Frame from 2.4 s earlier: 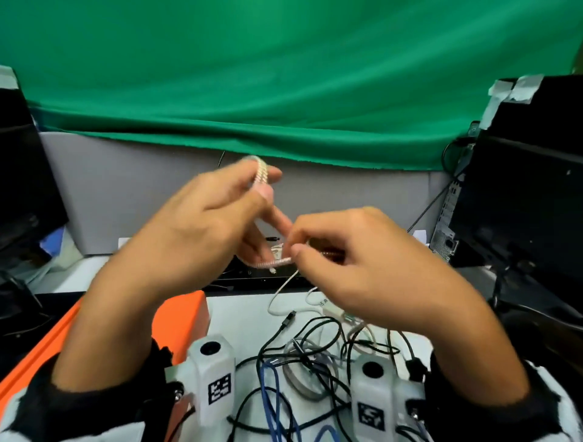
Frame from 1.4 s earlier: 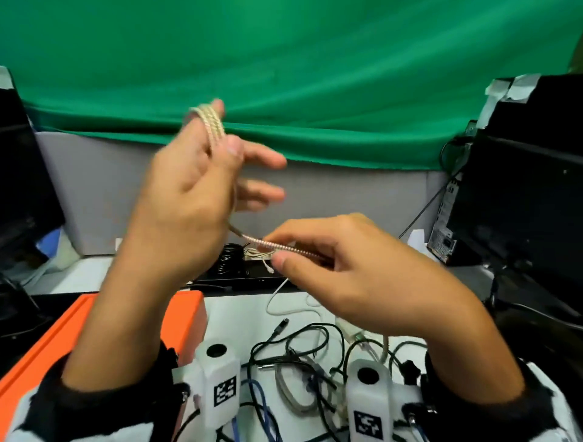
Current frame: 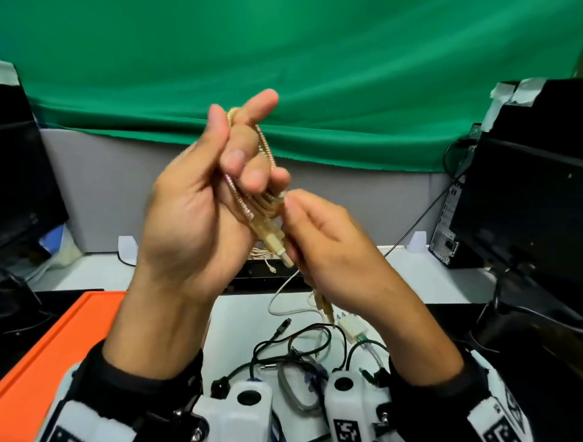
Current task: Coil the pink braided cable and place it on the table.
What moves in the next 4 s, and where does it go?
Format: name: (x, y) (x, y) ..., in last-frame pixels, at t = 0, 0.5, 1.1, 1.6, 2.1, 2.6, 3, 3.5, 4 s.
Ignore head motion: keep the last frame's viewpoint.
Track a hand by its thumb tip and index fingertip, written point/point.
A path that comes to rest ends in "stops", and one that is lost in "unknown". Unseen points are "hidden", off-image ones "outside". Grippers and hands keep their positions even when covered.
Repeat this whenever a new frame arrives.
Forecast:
pink braided cable: (260, 182) (265, 190) (273, 239) (308, 230) (287, 199) (291, 191) (282, 202) (276, 184) (263, 173)
left hand: (228, 117)/(282, 113) (305, 197)/(282, 235) (302, 183)/(278, 242) (311, 180)/(326, 209) (257, 153)/(272, 191) (268, 146)/(286, 181) (269, 151)/(293, 219) (242, 131)/(260, 153) (220, 124)/(267, 126)
right hand: (279, 202)/(277, 236) (282, 255)/(322, 271) (277, 206)/(293, 223) (329, 165)/(338, 198) (304, 243)/(322, 253) (310, 176)/(290, 174) (319, 179)/(297, 176) (299, 197)/(276, 189) (283, 203)/(287, 239)

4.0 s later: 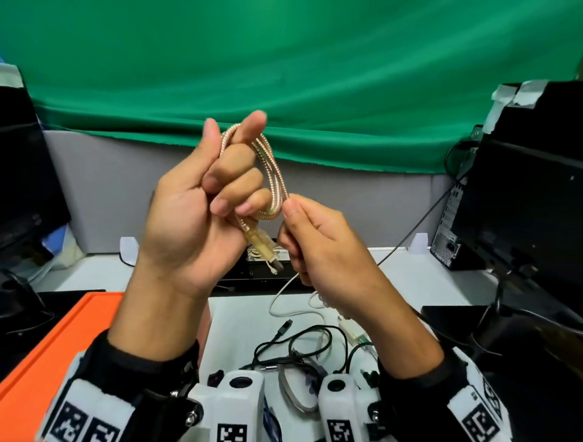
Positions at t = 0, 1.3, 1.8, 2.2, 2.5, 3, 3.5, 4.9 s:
pink braided cable: (264, 175) (299, 228) (291, 226) (275, 223) (301, 207) (301, 213) (309, 209) (305, 219)
left hand: (222, 127)/(268, 128) (298, 182)/(304, 188) (289, 174)/(287, 184) (263, 155)/(263, 183) (277, 190)/(284, 204) (287, 187)/(278, 207) (306, 196)/(304, 198) (307, 183)/(320, 174)
right hand: (285, 205)/(288, 241) (327, 169)/(327, 187) (325, 174)/(310, 177) (298, 184)/(273, 179) (335, 169)/(313, 159) (330, 175)/(309, 164) (332, 169)/(308, 161) (322, 176)/(303, 166)

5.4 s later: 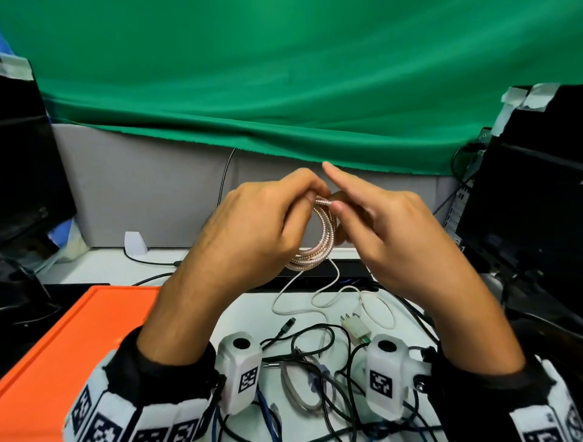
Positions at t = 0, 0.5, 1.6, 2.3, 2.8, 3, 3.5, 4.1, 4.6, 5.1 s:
pink braided cable: (314, 235) (297, 215) (336, 196) (322, 196) (321, 211) (333, 229) (317, 197) (294, 202) (306, 220) (307, 205)
left hand: (314, 195)/(328, 197) (283, 155)/(314, 168) (308, 163)/(323, 139) (294, 160)/(308, 146) (297, 159)/(316, 175) (322, 181)/(347, 159) (297, 159)/(298, 168) (287, 154)/(293, 170) (313, 202)/(328, 185) (302, 178)/(313, 175)
right hand: (331, 207)/(320, 160) (335, 180)/(321, 171) (356, 167)/(319, 174) (338, 178)/(300, 182) (338, 197)/(323, 208) (338, 208)/(335, 220) (307, 205)/(316, 185) (307, 196)/(314, 194) (320, 207)/(322, 207) (319, 200)/(321, 197)

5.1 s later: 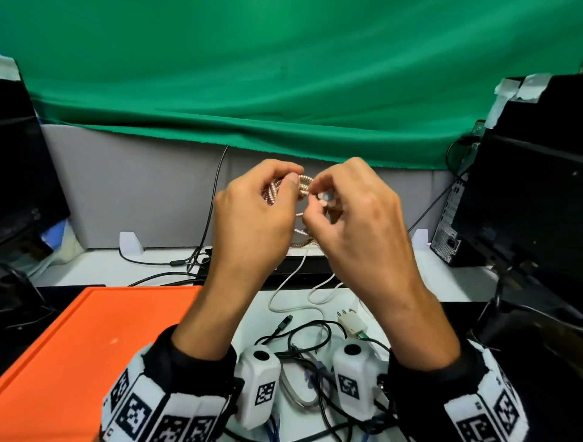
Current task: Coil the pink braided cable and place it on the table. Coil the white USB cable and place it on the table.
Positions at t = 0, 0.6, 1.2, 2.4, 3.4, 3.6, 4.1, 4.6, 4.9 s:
pink braided cable: (296, 200) (302, 195) (314, 229) (307, 250) stops
white USB cable: (310, 290) (310, 290) (310, 290) (308, 271) (322, 159) (315, 226) (322, 172) (317, 193) (265, 232)
left hand: (292, 173)/(304, 171) (294, 195)/(300, 156) (264, 232)/(270, 239) (259, 243)/(250, 256) (227, 156)/(190, 199) (244, 160)/(217, 209) (297, 206)/(300, 224) (242, 160)/(255, 177) (203, 148)/(233, 128)
right hand: (310, 196)/(312, 192) (329, 191)/(333, 178) (323, 219)/(321, 222) (302, 236)/(318, 255) (414, 141)/(399, 155) (351, 181)/(357, 131) (344, 165)/(332, 170) (328, 208)/(321, 213) (275, 247)/(267, 257)

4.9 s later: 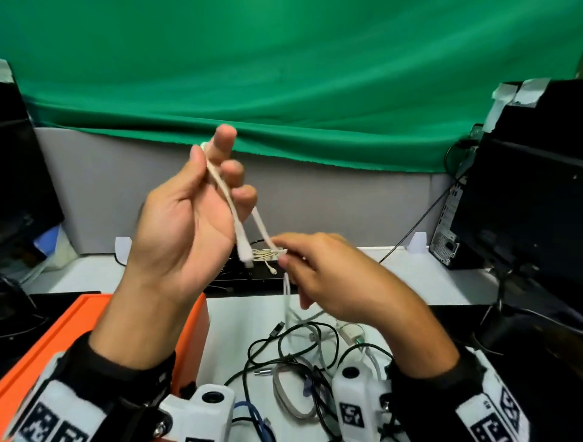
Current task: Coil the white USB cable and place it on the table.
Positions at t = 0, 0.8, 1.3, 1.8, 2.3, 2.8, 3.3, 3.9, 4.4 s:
white USB cable: (269, 239) (328, 179) hidden hidden (214, 224) (209, 260) hidden (290, 225) (233, 213)
left hand: (204, 153)/(235, 132) (215, 139)/(215, 114) (280, 195)/(289, 224) (282, 200)/(268, 243) (192, 141)/(232, 132) (212, 143)/(256, 157) (306, 219)/(310, 260) (284, 182)/(323, 218) (229, 153)/(257, 149)
right hand: (278, 253)/(269, 263) (369, 188)/(355, 190) (393, 175)/(382, 173) (338, 182)/(336, 195) (241, 275)/(238, 283) (268, 280)/(270, 284) (295, 242)/(310, 257) (334, 185)/(345, 199) (268, 258)/(289, 287)

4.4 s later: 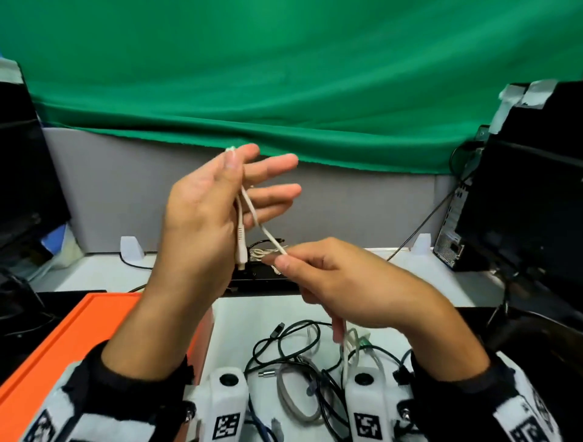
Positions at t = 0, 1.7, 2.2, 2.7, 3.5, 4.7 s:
white USB cable: (253, 214) (278, 185) (261, 179) (293, 220) (300, 222) (312, 222)
right hand: (274, 259)/(295, 288) (324, 181)/(316, 202) (267, 250)/(282, 272) (328, 183)/(317, 213) (320, 183)/(319, 222) (327, 181)/(333, 227)

